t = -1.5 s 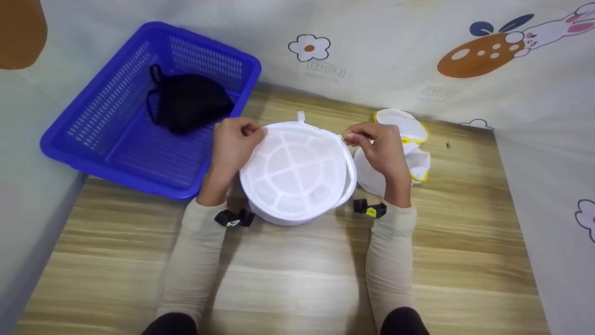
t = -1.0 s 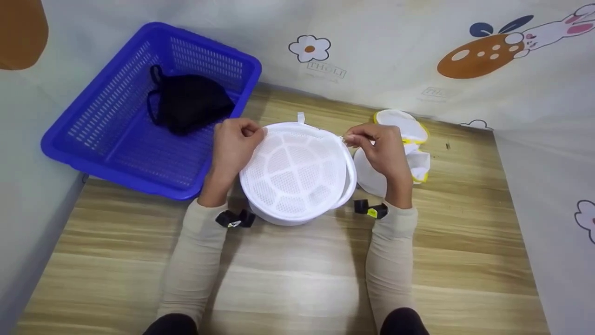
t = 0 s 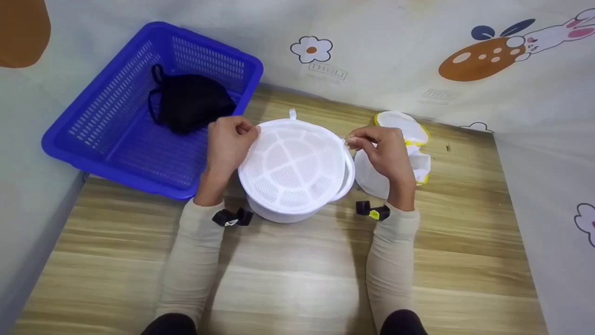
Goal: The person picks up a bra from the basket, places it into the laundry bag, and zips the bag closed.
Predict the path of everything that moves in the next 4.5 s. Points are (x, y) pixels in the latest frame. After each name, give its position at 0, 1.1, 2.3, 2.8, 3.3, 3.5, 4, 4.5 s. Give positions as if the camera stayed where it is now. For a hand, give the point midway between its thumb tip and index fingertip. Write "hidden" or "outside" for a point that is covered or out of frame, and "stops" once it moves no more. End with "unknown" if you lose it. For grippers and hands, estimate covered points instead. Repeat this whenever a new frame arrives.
round white mesh laundry bag: (294, 168) (310, 187) (308, 188) (307, 186) (306, 184) stops
left hand: (253, 133) (285, 135) (283, 148) (282, 147) (279, 145) stops

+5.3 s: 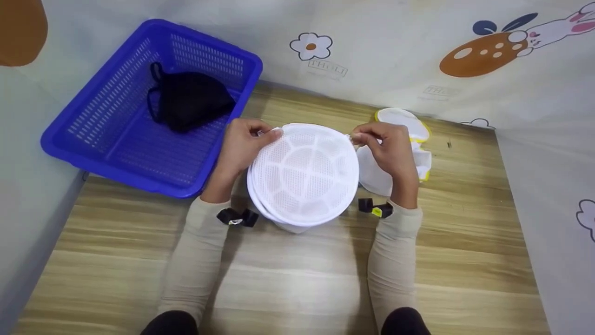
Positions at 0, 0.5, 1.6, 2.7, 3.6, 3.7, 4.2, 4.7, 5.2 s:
left hand: (274, 137) (271, 136) (268, 135) (268, 134) (277, 131) (277, 133) (284, 142) (280, 143) (278, 142)

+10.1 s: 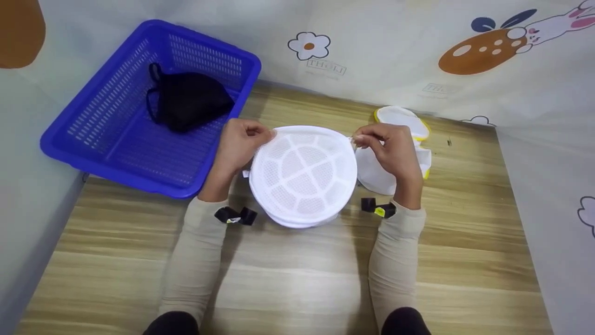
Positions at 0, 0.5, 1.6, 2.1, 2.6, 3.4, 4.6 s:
round white mesh laundry bag: (303, 175) (304, 174) (312, 185) (310, 188) (309, 189) (307, 186) (306, 184)
left hand: (269, 137) (267, 137) (288, 145) (287, 147) (285, 147) (280, 144) (278, 142)
right hand: (353, 139) (352, 138) (339, 135) (333, 138) (337, 139) (342, 138) (345, 138)

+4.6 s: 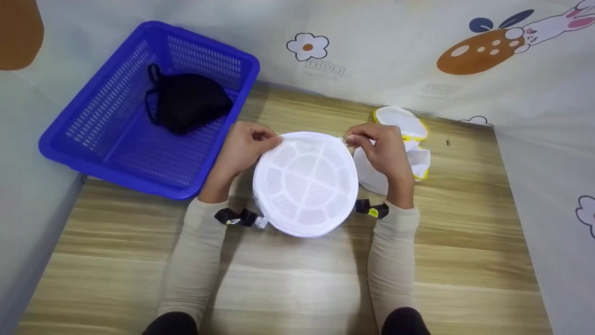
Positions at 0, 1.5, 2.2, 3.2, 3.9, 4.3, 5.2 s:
left hand: (277, 143) (271, 140) (268, 139) (265, 138) (271, 136) (279, 137) (277, 142)

